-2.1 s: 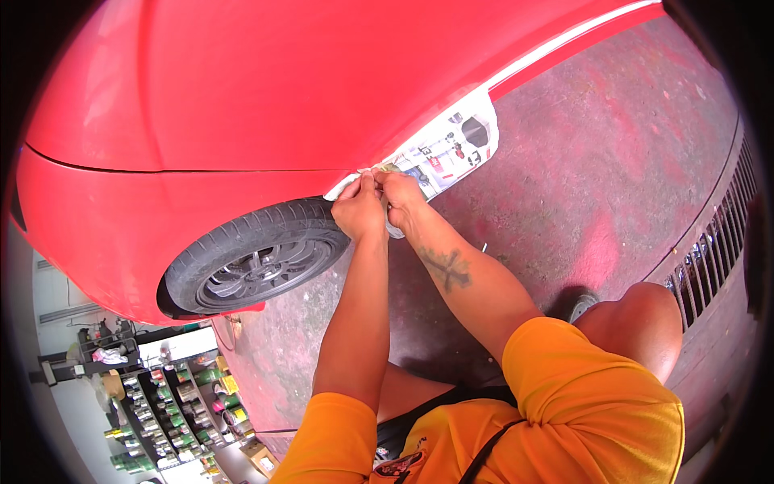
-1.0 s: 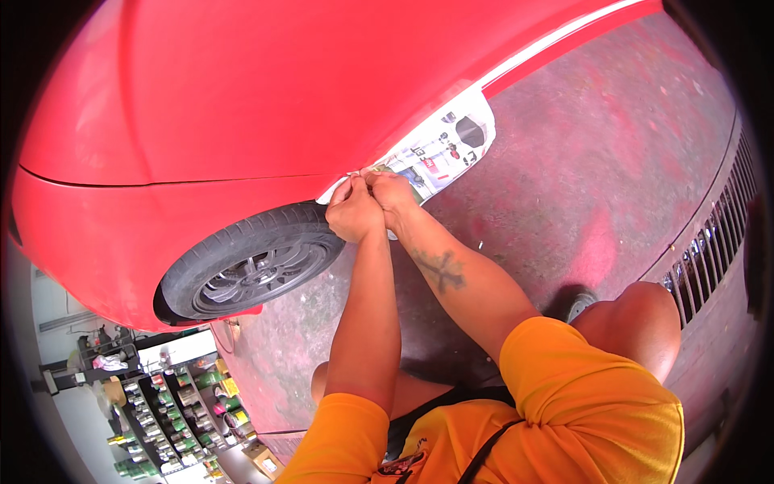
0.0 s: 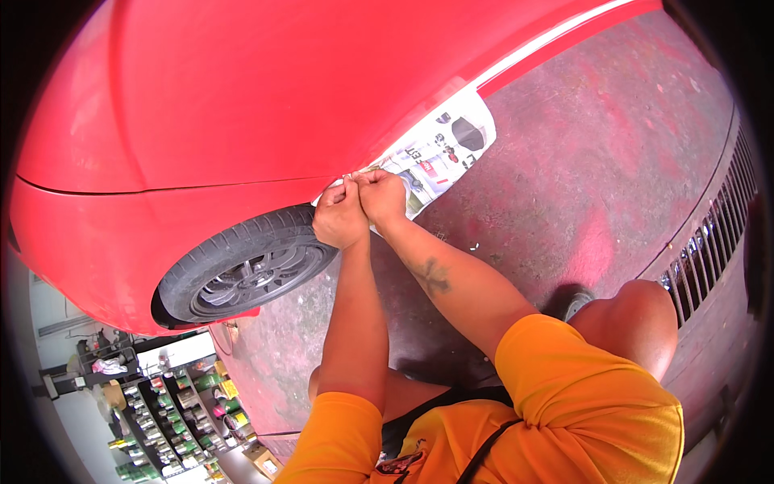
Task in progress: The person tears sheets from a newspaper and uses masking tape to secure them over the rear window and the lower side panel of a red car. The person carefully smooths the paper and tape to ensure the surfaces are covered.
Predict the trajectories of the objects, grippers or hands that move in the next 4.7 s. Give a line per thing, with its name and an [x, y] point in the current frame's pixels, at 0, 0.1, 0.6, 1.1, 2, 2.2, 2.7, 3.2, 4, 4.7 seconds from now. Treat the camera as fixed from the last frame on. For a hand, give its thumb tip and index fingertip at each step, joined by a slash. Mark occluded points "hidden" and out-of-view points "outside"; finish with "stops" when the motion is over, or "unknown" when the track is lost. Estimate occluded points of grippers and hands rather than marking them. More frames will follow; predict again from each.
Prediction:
roll of masking tape: hidden hidden [413, 182] [407, 179] [405, 185] [414, 201] [434, 239] [374, 235] [374, 249] [369, 245]
left hand: [350, 176]/[346, 187] [351, 177]/[346, 190] [350, 178]/[347, 196] [356, 188]/[348, 190] [373, 209]/[372, 183] [373, 209]/[371, 185] [388, 208]/[383, 187] [357, 259]/[345, 246] [379, 264]/[361, 245] [360, 250]/[357, 240]
right hand: [354, 172]/[361, 188] [356, 175]/[366, 194] [378, 193]/[374, 170] [384, 194]/[372, 171] [390, 201]/[372, 168] [403, 194]/[381, 166] [413, 230]/[411, 211] [386, 254]/[365, 242] [387, 264]/[375, 262] [380, 263]/[369, 264]

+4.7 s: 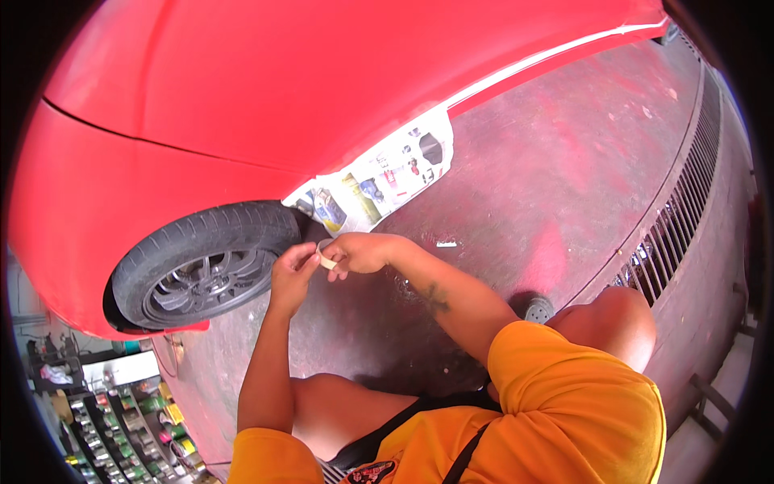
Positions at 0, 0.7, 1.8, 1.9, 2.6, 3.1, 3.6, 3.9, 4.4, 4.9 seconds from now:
roll of masking tape: [328, 254] [324, 238] [371, 193] [372, 192] [400, 188] [397, 184] stops
left hand: [319, 259]/[316, 250] [304, 250]/[304, 253] [345, 189]/[344, 189] [341, 189]/[338, 187] [342, 179]/[347, 177] [338, 179]/[342, 180] stops
right hand: [340, 272]/[328, 273] [319, 239]/[321, 237] [357, 182]/[358, 186] [357, 180]/[357, 184] [350, 173]/[350, 181] stops

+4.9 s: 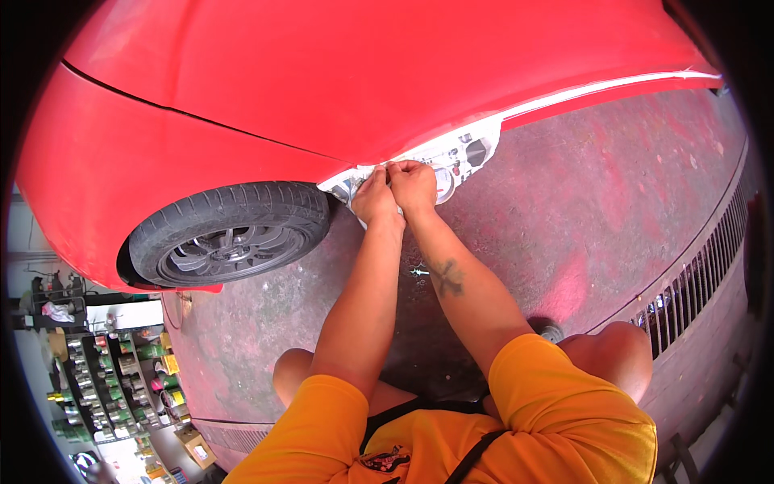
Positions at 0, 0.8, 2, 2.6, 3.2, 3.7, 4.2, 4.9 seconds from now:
roll of masking tape: [437, 184] [435, 184] [462, 169] [468, 167] [427, 178] [418, 185] [395, 169] [410, 170]
left hand: [379, 168]/[382, 166] [382, 194]/[378, 165] [370, 212]/[370, 167] [361, 209]/[372, 166] [381, 327]/[383, 293] [365, 302]/[361, 270] [337, 226]/[323, 205] [365, 195]/[350, 170]
right hand: [390, 165]/[391, 174] [389, 163]/[390, 174] [424, 180]/[410, 155] [426, 182]/[410, 157] [403, 194]/[392, 167] [402, 193]/[395, 169] [370, 185]/[363, 163] [381, 179]/[378, 160]

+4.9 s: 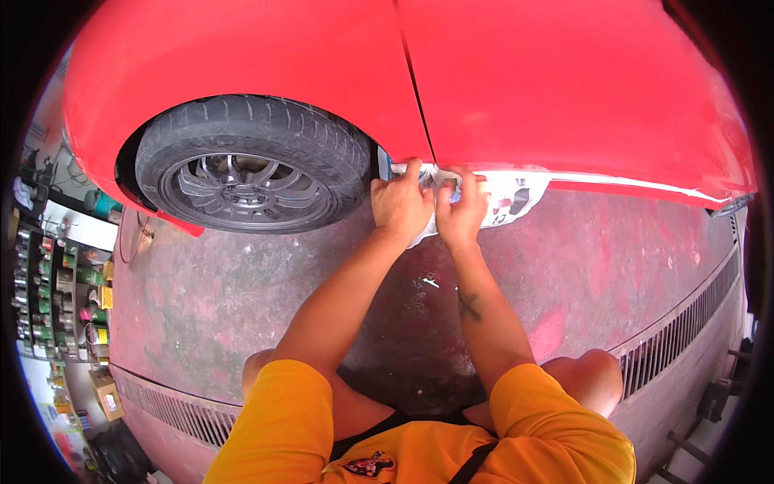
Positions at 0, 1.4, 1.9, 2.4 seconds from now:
roll of masking tape: [474, 189] [474, 194] [454, 185] [462, 194]
left hand: [421, 193]/[417, 166] [404, 192]/[400, 167] [401, 197]/[396, 167] [414, 191]/[412, 161]
right hand: [445, 186]/[451, 168] [438, 193]/[442, 177] [425, 190]/[435, 168] [454, 193]/[468, 181]

